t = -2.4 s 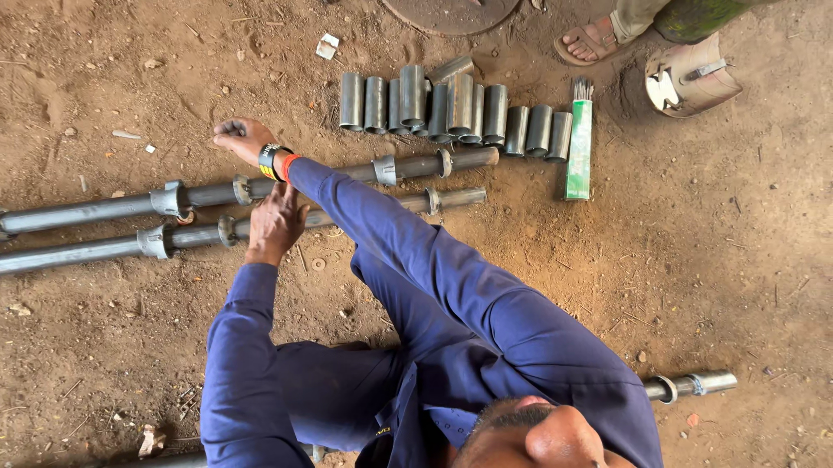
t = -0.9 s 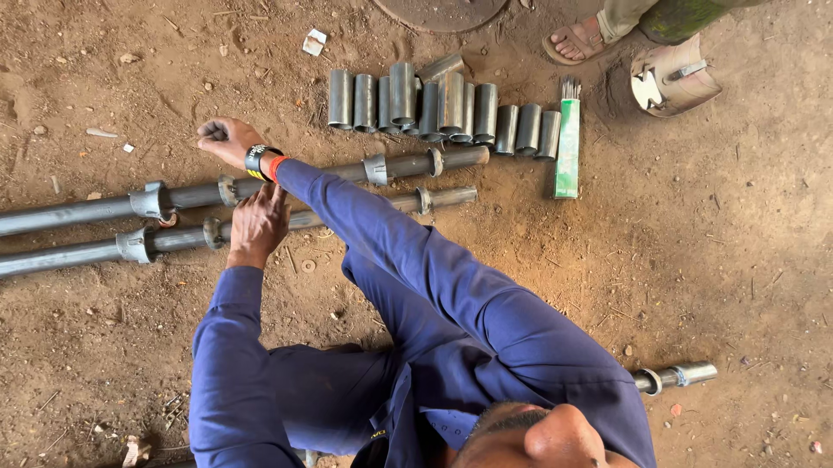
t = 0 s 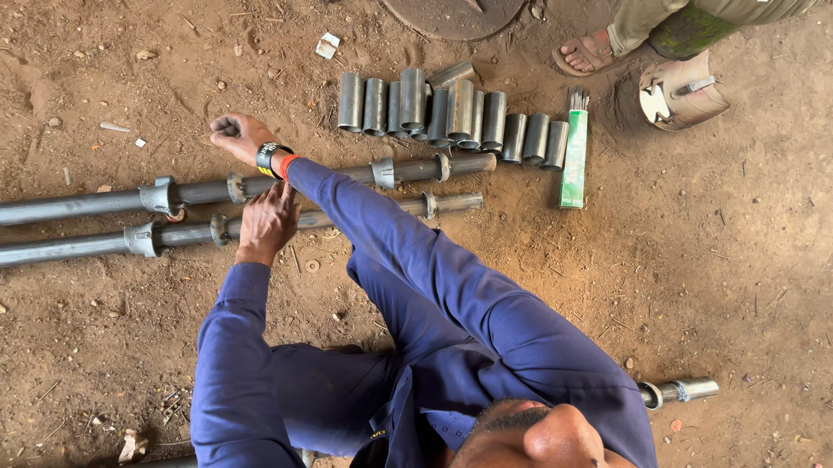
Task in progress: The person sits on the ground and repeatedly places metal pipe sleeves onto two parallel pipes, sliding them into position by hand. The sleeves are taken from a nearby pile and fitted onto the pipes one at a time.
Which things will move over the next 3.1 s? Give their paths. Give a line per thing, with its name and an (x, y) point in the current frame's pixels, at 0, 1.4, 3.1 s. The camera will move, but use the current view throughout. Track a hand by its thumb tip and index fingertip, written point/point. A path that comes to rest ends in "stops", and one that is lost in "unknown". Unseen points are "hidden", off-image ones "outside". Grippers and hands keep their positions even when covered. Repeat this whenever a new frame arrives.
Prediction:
short dark metal tube: (226, 127) (236, 101) hidden
left hand: (300, 201)/(289, 175) (292, 186)/(284, 172) (343, 176)/(318, 136)
right hand: (171, 123)/(178, 109) (194, 83)/(197, 69) unknown

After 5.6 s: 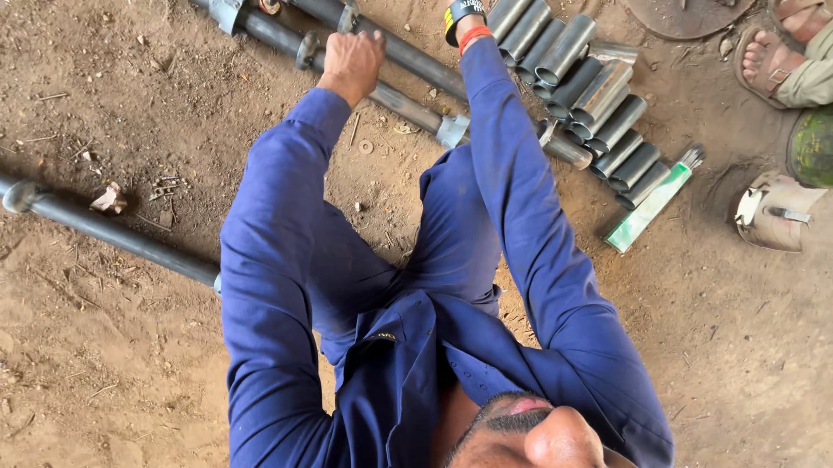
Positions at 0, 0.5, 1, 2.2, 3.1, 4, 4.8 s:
short dark metal tube: hidden hidden outside outside outside (381, 4) (378, 11)
left hand: (371, 56)/(380, 27) (421, 13)/(399, 3) (417, 24)/(396, 3) (389, 75)/(383, 44) (386, 89)/(390, 56) (384, 90)/(388, 59) (385, 87)/(388, 52)

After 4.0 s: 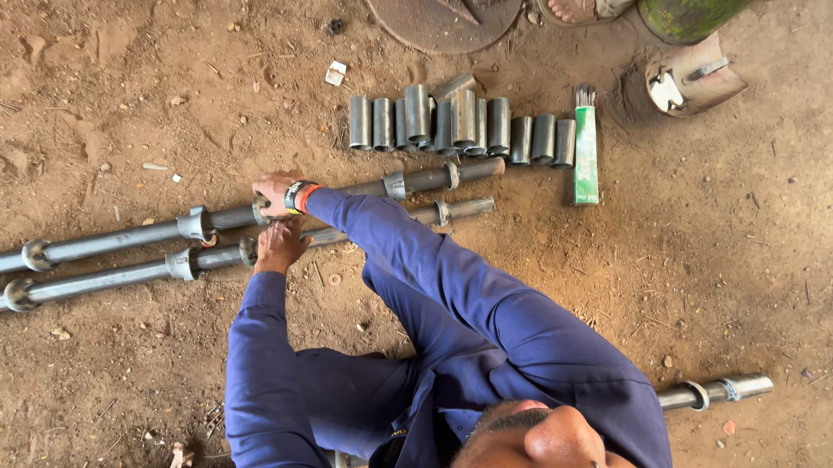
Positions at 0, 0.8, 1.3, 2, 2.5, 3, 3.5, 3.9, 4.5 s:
left hand: (317, 237)/(306, 216) (316, 235)/(303, 212) (316, 236)/(304, 215) (304, 216)/(302, 212) (299, 220)/(298, 210) (309, 224)/(301, 217) (315, 241)/(301, 221) stops
right hand: (242, 217)/(245, 192) (247, 227)/(243, 199) (248, 224)/(246, 196) (245, 226)/(232, 197) (258, 212)/(249, 188) (252, 224)/(242, 194) stops

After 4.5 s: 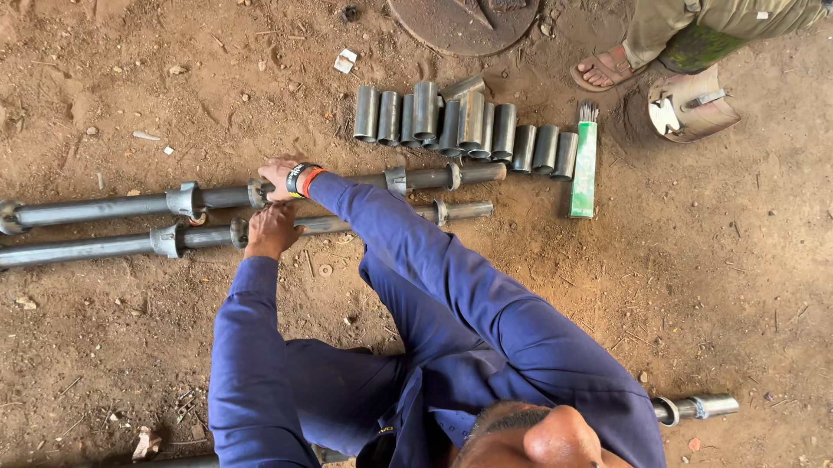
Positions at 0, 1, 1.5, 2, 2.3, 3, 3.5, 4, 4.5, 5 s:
left hand: (309, 228)/(294, 204) (309, 228)/(300, 200) (307, 227)/(294, 202) (307, 229)/(294, 205) (306, 227)/(292, 203) (306, 225)/(298, 200) (305, 222)/(295, 199) (298, 213)/(297, 201) (294, 207)/(298, 196) (312, 214)/(296, 200)

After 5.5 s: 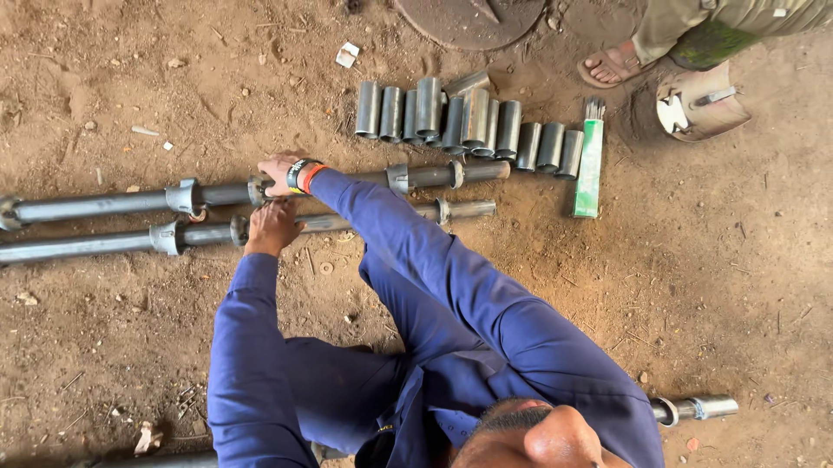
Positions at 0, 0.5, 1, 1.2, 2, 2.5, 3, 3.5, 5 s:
short dark metal tube: (265, 182) (266, 183) (267, 182) (266, 183) (266, 180) (264, 179) (265, 180) (265, 182) (276, 169)
left hand: (309, 223)/(296, 200) (308, 223)/(296, 201) (307, 224)/(297, 200) (306, 224)/(296, 200) (306, 224)/(294, 200) (305, 221)/(294, 201) (306, 221)/(296, 195) (307, 220)/(299, 186) (291, 199)/(298, 161)
right hand: (247, 201)/(247, 173) (250, 201)/(251, 171) (252, 202)/(251, 170) (250, 203)/(250, 171) (251, 202)/(249, 168) (247, 200)/(244, 168) (247, 201)/(244, 169) (245, 205)/(244, 173) (265, 180)/(255, 167)

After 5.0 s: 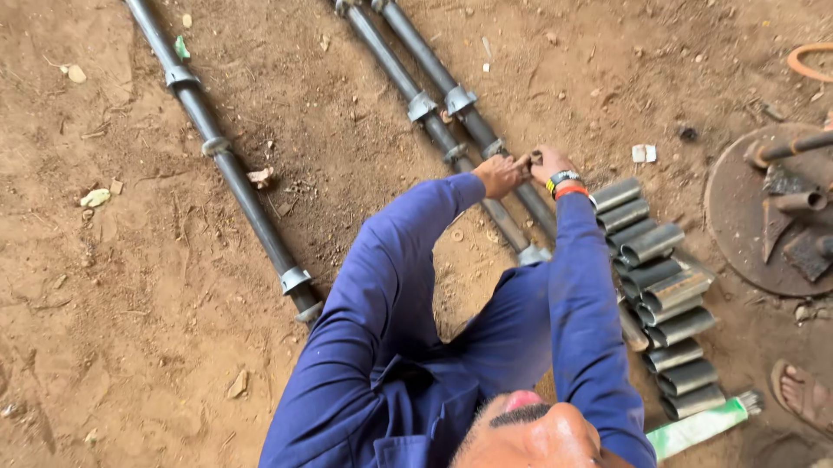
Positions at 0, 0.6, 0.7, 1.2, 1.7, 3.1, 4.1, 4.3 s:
short dark metal tube: (535, 159) (536, 158) (534, 157) (541, 151) (540, 153) (543, 145) stops
left hand: (508, 182)/(543, 170) (510, 188)/(534, 177) (514, 187)/(528, 180) (512, 177)/(547, 168) (506, 178)/(541, 174) (506, 181)/(513, 181) (508, 178)/(526, 176) (508, 176)/(527, 176)
right hand: (522, 156)/(525, 142) (510, 158)/(523, 139) (505, 158)/(521, 138) (524, 150)/(532, 138) (525, 160)/(531, 141) (534, 148)/(537, 147) (528, 140)/(537, 136) (529, 140)/(535, 134)

